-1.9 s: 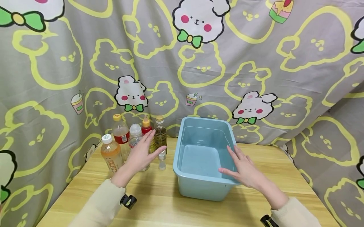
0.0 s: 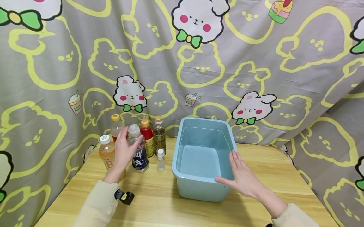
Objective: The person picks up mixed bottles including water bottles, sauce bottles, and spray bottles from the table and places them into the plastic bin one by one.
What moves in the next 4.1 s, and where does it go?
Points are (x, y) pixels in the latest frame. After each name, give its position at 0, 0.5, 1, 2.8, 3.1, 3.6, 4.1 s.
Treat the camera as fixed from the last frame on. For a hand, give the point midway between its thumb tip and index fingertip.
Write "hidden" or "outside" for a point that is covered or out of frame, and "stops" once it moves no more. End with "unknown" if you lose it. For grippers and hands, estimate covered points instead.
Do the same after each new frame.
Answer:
clear sports drink bottle with blue label: (138, 149) (138, 149) (137, 150) (156, 129) (168, 124) (184, 120) (193, 125)
left hand: (133, 132) (133, 130) (133, 129) (158, 96) (172, 90) (188, 87) (197, 94)

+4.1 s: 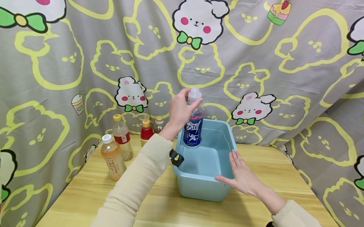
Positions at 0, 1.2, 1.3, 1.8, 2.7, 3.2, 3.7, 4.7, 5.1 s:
clear sports drink bottle with blue label: (194, 122) (201, 138) (201, 138) (204, 139) (211, 141) stops
left hand: (197, 94) (206, 116) (206, 117) (208, 120) (215, 122) (217, 123) (218, 122) (219, 119) (216, 118)

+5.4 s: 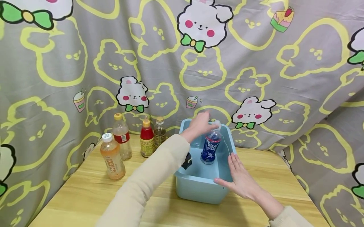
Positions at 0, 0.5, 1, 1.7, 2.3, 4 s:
left hand: (215, 122) (207, 126) (192, 131) (178, 138) (166, 146) (162, 153)

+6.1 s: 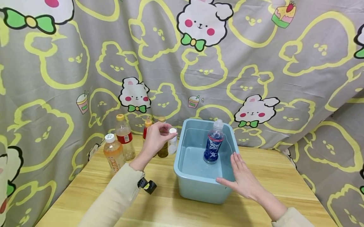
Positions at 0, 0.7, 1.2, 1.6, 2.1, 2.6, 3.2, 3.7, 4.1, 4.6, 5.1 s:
small clear bottle with white cap: (172, 141) (184, 134) (192, 132) (198, 136) (200, 142) (205, 148) (208, 153) (211, 157) (213, 161) (213, 164) (213, 166)
left hand: (174, 132) (187, 123) (198, 121) (203, 126) (205, 132) (210, 139) (212, 144) (215, 149) (217, 152) (218, 155) (218, 158)

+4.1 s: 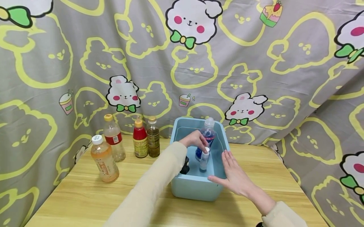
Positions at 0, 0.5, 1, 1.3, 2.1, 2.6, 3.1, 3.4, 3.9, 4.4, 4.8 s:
left hand: (208, 150) (210, 154) (210, 157) (210, 157) (212, 151) (214, 142) (212, 128) (205, 121) (190, 121) (175, 130) (162, 138)

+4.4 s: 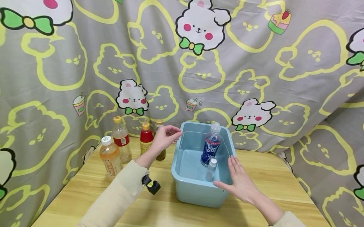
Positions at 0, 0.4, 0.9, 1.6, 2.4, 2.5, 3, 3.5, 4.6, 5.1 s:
orange drink bottle with white cap: (112, 160) (112, 160) (112, 160) (112, 160) (112, 160) (112, 160) (113, 161) (114, 161) (129, 161) (140, 153)
left hand: (181, 133) (169, 141) (151, 148) (125, 150) (110, 143) (109, 142) (108, 141) (108, 140) (123, 136) (135, 127)

